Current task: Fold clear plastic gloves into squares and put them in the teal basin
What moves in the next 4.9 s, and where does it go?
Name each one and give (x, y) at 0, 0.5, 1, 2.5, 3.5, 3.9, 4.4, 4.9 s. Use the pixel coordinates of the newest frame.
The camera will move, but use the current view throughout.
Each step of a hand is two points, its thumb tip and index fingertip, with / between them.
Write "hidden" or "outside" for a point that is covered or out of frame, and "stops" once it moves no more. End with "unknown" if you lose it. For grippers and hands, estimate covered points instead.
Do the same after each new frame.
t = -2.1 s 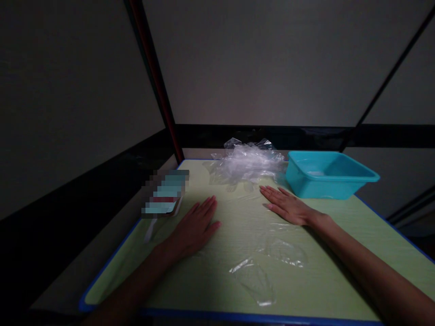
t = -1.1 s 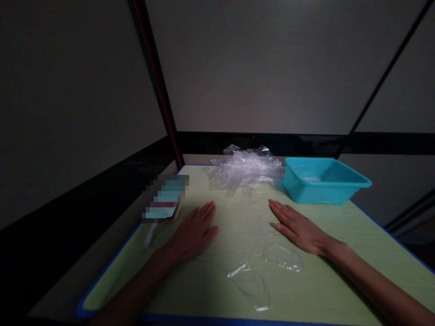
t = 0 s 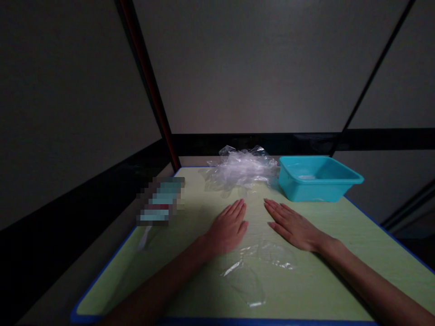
left hand: (245, 223)/(246, 207) (222, 222)/(223, 206) (223, 222)/(223, 206) (226, 223)/(223, 206) (226, 225)/(223, 206) (227, 225)/(223, 207) (228, 228)/(222, 207) (264, 260)/(258, 226)

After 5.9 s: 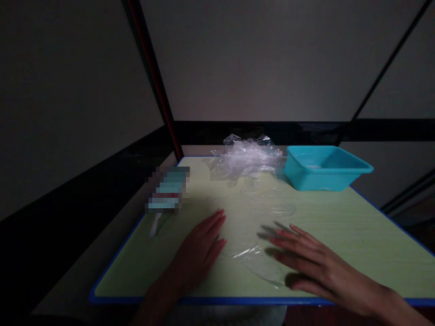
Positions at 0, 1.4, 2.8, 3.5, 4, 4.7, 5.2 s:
clear plastic glove: (251, 228) (249, 223) (249, 221) (248, 217) stops
left hand: (223, 241)/(227, 219) (216, 232)/(223, 228) (227, 243)/(232, 228) (272, 277)/(264, 231) (218, 256)/(217, 225) (219, 262)/(223, 230) (210, 250)/(207, 220)
right hand: (293, 286)/(271, 256) (265, 217)/(259, 208) (269, 213)/(255, 207) (261, 263)/(248, 216) (262, 264)/(247, 217) unknown

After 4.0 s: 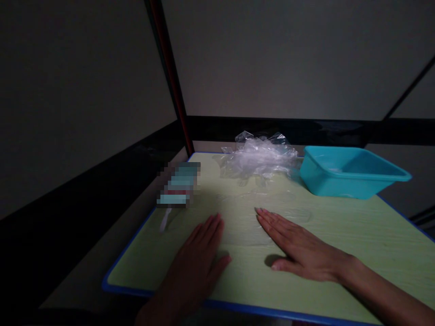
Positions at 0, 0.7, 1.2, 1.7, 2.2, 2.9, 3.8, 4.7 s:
left hand: (226, 257)/(226, 224) (227, 264)/(233, 231) (218, 250)/(216, 219) (282, 260)/(268, 221) (253, 260)/(244, 224) (242, 257)/(237, 222) (282, 290)/(279, 237) (277, 288)/(275, 240)

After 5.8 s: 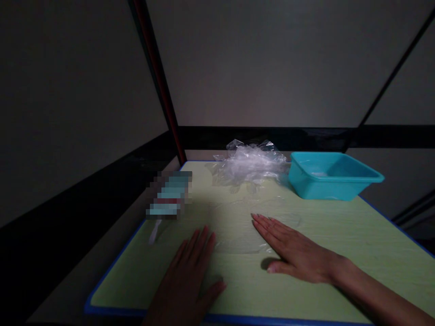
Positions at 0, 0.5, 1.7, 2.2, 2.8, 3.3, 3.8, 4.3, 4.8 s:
left hand: (219, 283)/(216, 238) (220, 281)/(216, 238) (231, 238)/(229, 211) (243, 228)/(236, 201) (252, 227)/(252, 204) (219, 180)/(227, 180) (236, 193)/(241, 197) (238, 196)/(244, 203) (237, 195)/(243, 204)

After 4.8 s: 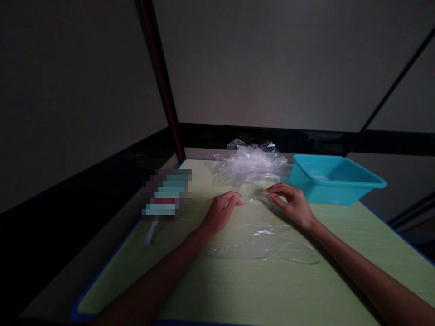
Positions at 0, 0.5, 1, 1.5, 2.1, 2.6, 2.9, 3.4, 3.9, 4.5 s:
left hand: (238, 196)/(243, 205) (245, 211)/(251, 198) (246, 216)/(254, 204) (245, 217)/(254, 204) (244, 215)/(253, 203) (249, 217)/(258, 203) (242, 213)/(253, 198) (226, 223)/(239, 213) (225, 250)/(235, 224) (226, 277)/(245, 245)
right hand: (268, 197)/(266, 195) (271, 213)/(262, 196) (284, 215)/(264, 208) (279, 216)/(260, 210) (273, 212)/(265, 212) (267, 212)/(270, 216) (281, 208)/(280, 210) (300, 208)/(281, 207) (283, 211)/(269, 204) (278, 209)/(266, 200)

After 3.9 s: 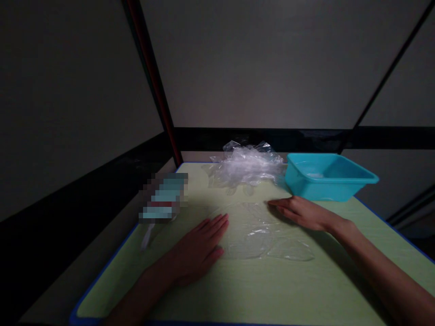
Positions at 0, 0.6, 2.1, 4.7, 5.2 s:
clear plastic glove: (253, 233) (251, 234) (247, 238) (244, 244) (243, 245)
left hand: (222, 250)/(231, 225) (222, 277)/(240, 245) (214, 302)/(230, 285) unknown
right hand: (279, 210)/(264, 204) (273, 208)/(262, 199) (270, 210)/(257, 198) (273, 211)/(260, 204) (275, 209)/(264, 200)

